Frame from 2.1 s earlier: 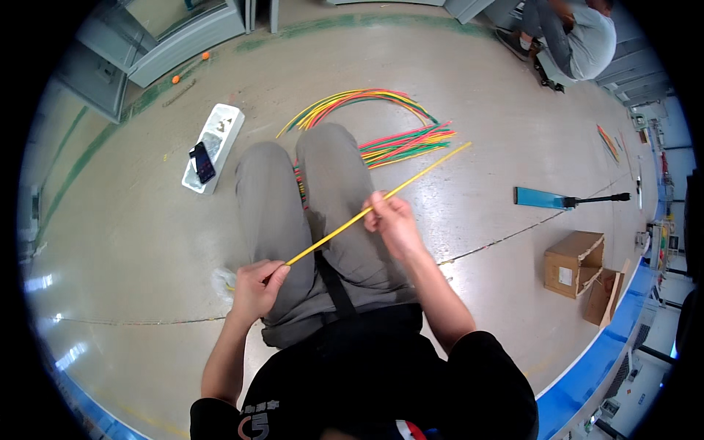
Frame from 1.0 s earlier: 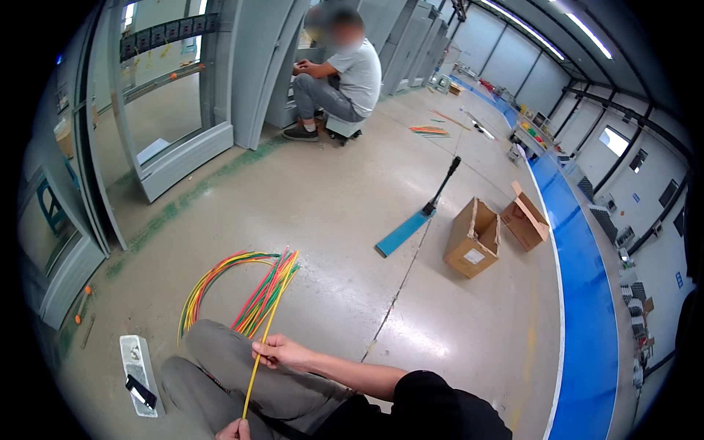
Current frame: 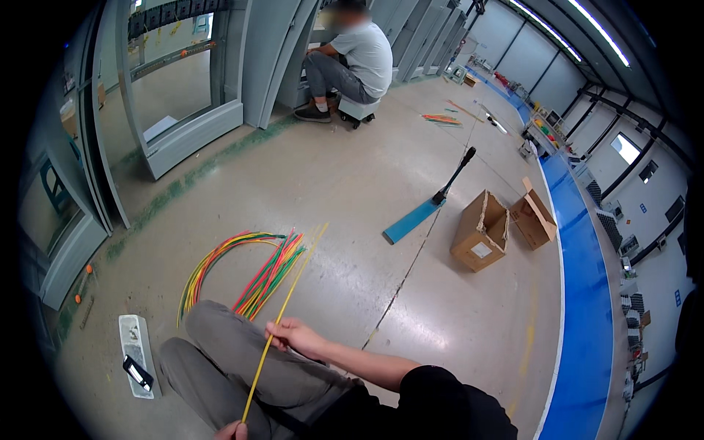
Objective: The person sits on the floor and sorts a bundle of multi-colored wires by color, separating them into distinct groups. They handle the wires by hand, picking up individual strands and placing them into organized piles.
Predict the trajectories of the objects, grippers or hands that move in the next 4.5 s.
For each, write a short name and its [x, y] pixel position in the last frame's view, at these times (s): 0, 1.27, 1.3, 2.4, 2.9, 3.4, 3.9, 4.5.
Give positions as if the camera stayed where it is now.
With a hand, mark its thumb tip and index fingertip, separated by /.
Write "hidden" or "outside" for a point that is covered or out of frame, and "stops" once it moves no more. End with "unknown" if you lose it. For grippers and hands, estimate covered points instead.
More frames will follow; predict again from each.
yellow wire: [275, 327] [264, 325] [260, 331] [189, 340] [198, 299] [238, 290] [263, 303] hidden
left hand: [242, 427]/[244, 426] [220, 427]/[223, 432] [220, 428]/[223, 433] [173, 369]/[169, 363] [176, 331]/[173, 325] [188, 328]/[186, 324] [232, 390]/[232, 388] [202, 368]/[202, 368]
right hand: [269, 322]/[270, 338] [275, 292]/[274, 306] [277, 291]/[275, 306] [259, 267]/[248, 284] [266, 229]/[260, 234] [247, 268]/[245, 276] [266, 291]/[267, 295] [194, 304]/[197, 302]

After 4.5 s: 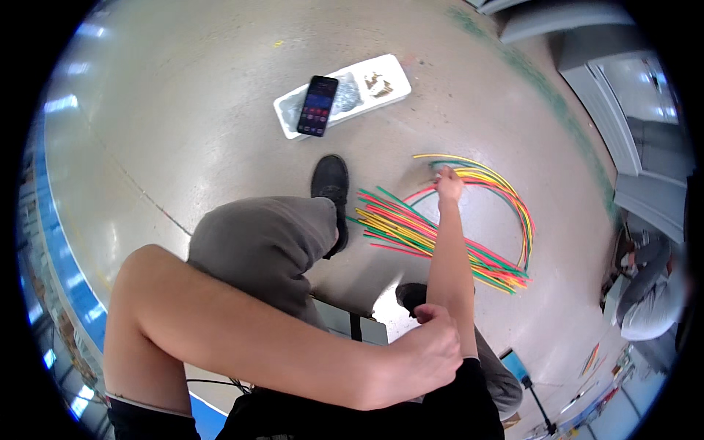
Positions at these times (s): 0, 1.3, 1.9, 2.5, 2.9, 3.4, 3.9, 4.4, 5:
yellow wire: hidden [467, 352] [453, 334] [417, 290] [418, 273] [453, 297] [450, 278] [475, 289] [515, 289]
left hand: [422, 353]/[418, 341] [486, 384]/[482, 372] [506, 375]/[494, 371] [504, 362]/[488, 357] [500, 337]/[482, 335] [473, 331]/[473, 316] [465, 301]/[463, 293] [456, 303]/[459, 287] [458, 284]/[457, 271]
right hand: [443, 166]/[443, 165] [542, 395]/[526, 393] [540, 364]/[530, 356] [565, 367]/[547, 362] [570, 339]/[550, 335] [600, 332]/[580, 332] [588, 316]/[567, 311] [589, 303]/[568, 301] [606, 316]/[589, 311]

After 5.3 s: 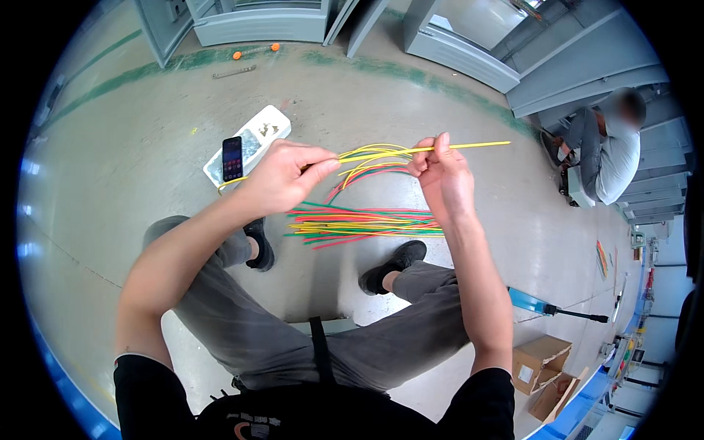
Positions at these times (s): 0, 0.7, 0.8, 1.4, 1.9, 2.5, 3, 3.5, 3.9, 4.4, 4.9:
yellow wire: [363, 157] [395, 147] [401, 149] [416, 149] [416, 153] [443, 149] [457, 151] [461, 158] [450, 168] [437, 154] [389, 166]
left hand: [332, 168]/[332, 165] [328, 160]/[325, 159] [334, 167]/[334, 163] [318, 169]/[317, 172] [332, 181]/[331, 182] [320, 172]/[319, 176] [318, 179]/[316, 191] [322, 190]/[329, 209] [342, 207]/[341, 220] [331, 165]/[330, 170] [310, 170]/[306, 172]
right hand: [448, 134]/[422, 147] [467, 131]/[446, 142] [445, 131]/[424, 146] [496, 132]/[475, 140] [455, 134]/[434, 146] [498, 137]/[478, 146] [511, 137]/[493, 147] [507, 137]/[492, 149] [498, 141]/[484, 153] [499, 148]/[482, 152] [453, 157]/[441, 163]

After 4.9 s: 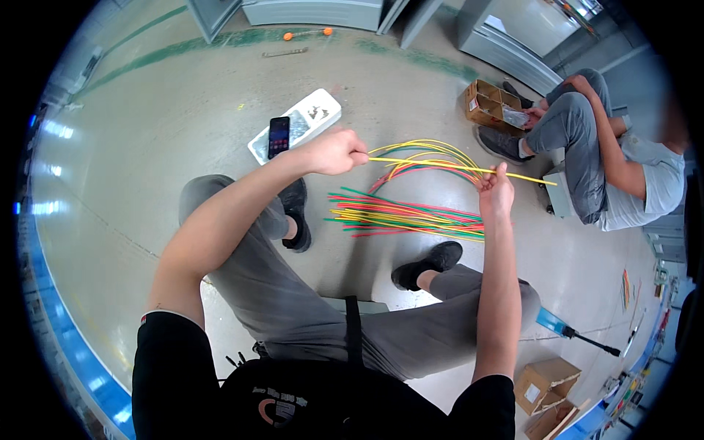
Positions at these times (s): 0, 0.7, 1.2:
yellow wire: [440, 164] [422, 221] hidden
white parts tray: [295, 125] [295, 125] [275, 144]
left hand: [361, 158]/[357, 161] [309, 137]/[307, 129] [283, 158]/[286, 141]
right hand: [502, 163]/[490, 168] [440, 215]/[432, 220] [407, 190]/[409, 188]

